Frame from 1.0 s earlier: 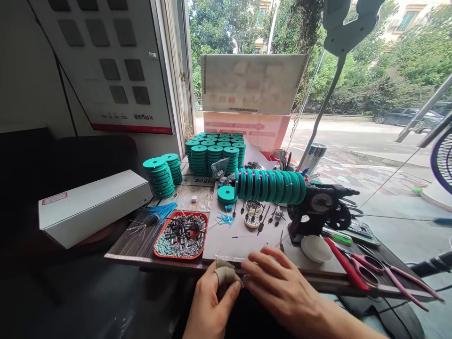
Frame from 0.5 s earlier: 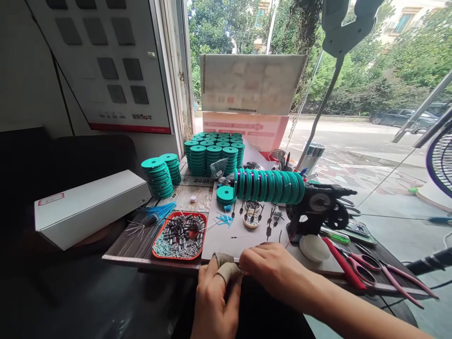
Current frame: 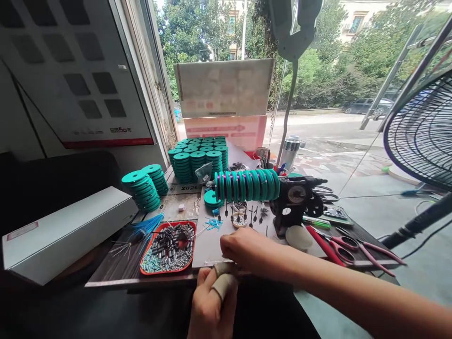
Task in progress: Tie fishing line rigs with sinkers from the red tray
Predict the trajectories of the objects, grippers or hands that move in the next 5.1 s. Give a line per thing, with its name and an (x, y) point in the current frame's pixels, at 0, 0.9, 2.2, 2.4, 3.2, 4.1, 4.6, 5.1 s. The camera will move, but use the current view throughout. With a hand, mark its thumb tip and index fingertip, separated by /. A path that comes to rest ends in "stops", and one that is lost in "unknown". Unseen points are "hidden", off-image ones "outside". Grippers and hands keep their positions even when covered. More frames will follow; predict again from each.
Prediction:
thin red fishing line rig: (233, 266) (244, 290) (221, 283) (227, 268) (235, 252) (249, 286) stops
left hand: (233, 285)/(243, 285) (250, 285)/(246, 290) (234, 277)/(242, 281) (231, 274)/(237, 274) (234, 266)/(241, 262) (257, 287)/(252, 290) (257, 290)/(252, 289) (259, 287)/(254, 288)
right hand: (230, 254)/(232, 257) (245, 300)/(247, 311) (222, 272)/(225, 281) (221, 256)/(225, 265) (230, 245)/(226, 251) (250, 308)/(253, 292) (254, 286)/(259, 301) (253, 286)/(261, 304)

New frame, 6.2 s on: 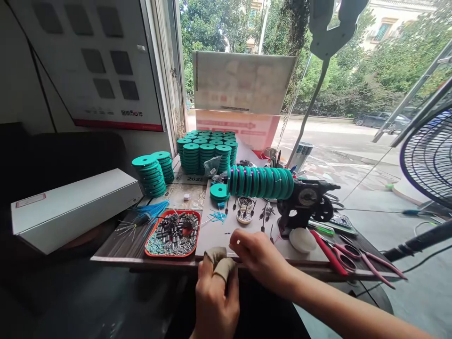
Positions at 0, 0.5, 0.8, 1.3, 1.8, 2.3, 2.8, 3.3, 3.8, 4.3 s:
thin red fishing line rig: (234, 259) (234, 257) (243, 290) (244, 288) (224, 268) (240, 289) (236, 290) (231, 281) (240, 287) (226, 285)
left hand: (232, 267)/(238, 261) (236, 272)/(246, 274) (249, 293)/(240, 296) (251, 297)/(244, 302) unknown
right hand: (232, 247)/(234, 256) (230, 253)/(229, 259) (248, 288)/(243, 288) (255, 318)/(253, 322) (207, 250)/(212, 253) (249, 319)/(240, 314) outside (228, 267)/(225, 267) (251, 310)/(254, 318) (219, 286)/(227, 294)

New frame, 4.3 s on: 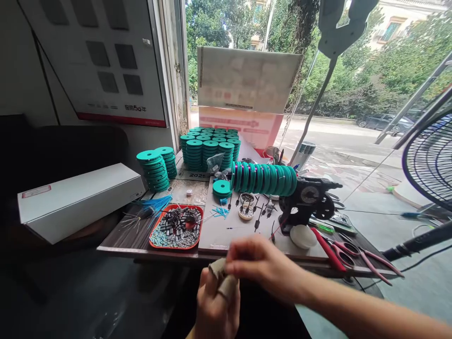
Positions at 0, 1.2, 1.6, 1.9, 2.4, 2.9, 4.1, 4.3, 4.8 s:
thin red fishing line rig: (230, 274) (243, 284) (227, 259) (241, 280) (241, 283) (227, 262) (242, 284) (244, 286) (217, 265)
left hand: (232, 285)/(239, 277) (243, 287)/(244, 297) unknown
right hand: (223, 274)/(230, 282) outside (200, 234)/(216, 242) (248, 291)/(239, 293) (245, 319)/(253, 325) (207, 245)/(215, 247) outside outside (210, 257)/(216, 257)

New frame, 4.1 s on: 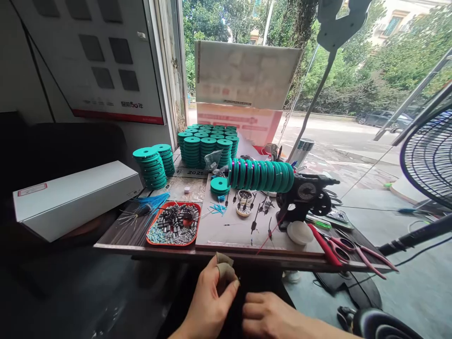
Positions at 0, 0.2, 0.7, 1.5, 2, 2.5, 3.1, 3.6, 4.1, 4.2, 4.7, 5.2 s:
thin red fishing line rig: (238, 280) (240, 282) (213, 260) (233, 268) (234, 269) (240, 280) (221, 262) (223, 253) (238, 277) (239, 278) (238, 278) (231, 276)
left hand: (241, 279)/(235, 292) (239, 284)/(239, 300) (223, 271)/(232, 265) (232, 272)/(237, 283) (236, 274)/(240, 276) (246, 280)/(236, 287) (230, 268)/(233, 260) (226, 269)/(233, 263) (238, 282)/(231, 275) (240, 284)/(231, 276) (245, 281)/(234, 280) (237, 282)/(240, 279)
right hand: (244, 334)/(257, 338) outside (206, 253)/(212, 253) (249, 263)/(250, 269) (237, 267)/(236, 278) (256, 312)/(258, 318) (211, 256)/(220, 262) (204, 240)/(209, 243) (249, 309)/(237, 301) (247, 307)/(236, 299) (245, 301)/(251, 308) (231, 297)/(239, 307)

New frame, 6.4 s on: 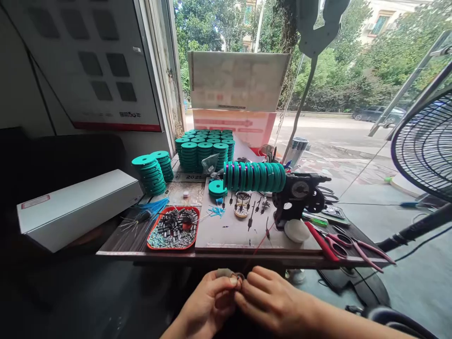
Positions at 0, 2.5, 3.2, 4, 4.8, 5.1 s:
thin red fishing line rig: (238, 280) (252, 289) (248, 286) (240, 282) (240, 287) (238, 280)
left hand: (239, 282)/(230, 276) (251, 291)/(250, 293) (248, 287)/(248, 289) (238, 280)/(246, 289) (241, 288)/(244, 287) (242, 282)/(243, 286)
right hand: (249, 306)/(239, 302) (255, 286)/(256, 295) (261, 292)/(259, 291) (243, 274)/(249, 290) (247, 283)/(249, 292) (243, 279)/(247, 287)

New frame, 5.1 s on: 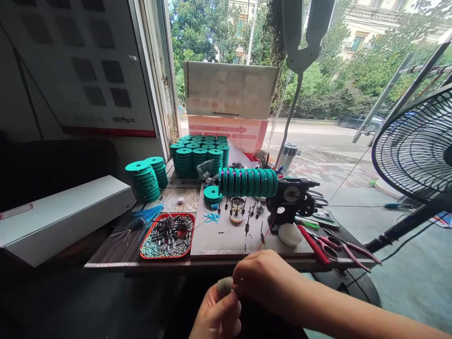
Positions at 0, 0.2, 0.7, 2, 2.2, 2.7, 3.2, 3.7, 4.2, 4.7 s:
left hand: (238, 290)/(239, 294) (236, 288)/(237, 291) (235, 286)/(238, 282) (241, 290)/(240, 293) (236, 288)/(238, 292) (237, 291)/(239, 291) (239, 299)/(238, 292) (236, 294)/(237, 292) (237, 290)/(239, 289) (241, 289)/(240, 283)
right hand: (239, 287)/(243, 295) (239, 280)/(240, 288) (241, 296)/(237, 304) (234, 282)/(237, 291) (232, 281)/(237, 292) (234, 282)/(239, 291) (233, 283)/(238, 290) (234, 289)/(239, 295) (240, 285)/(239, 288) (246, 300)/(240, 305)

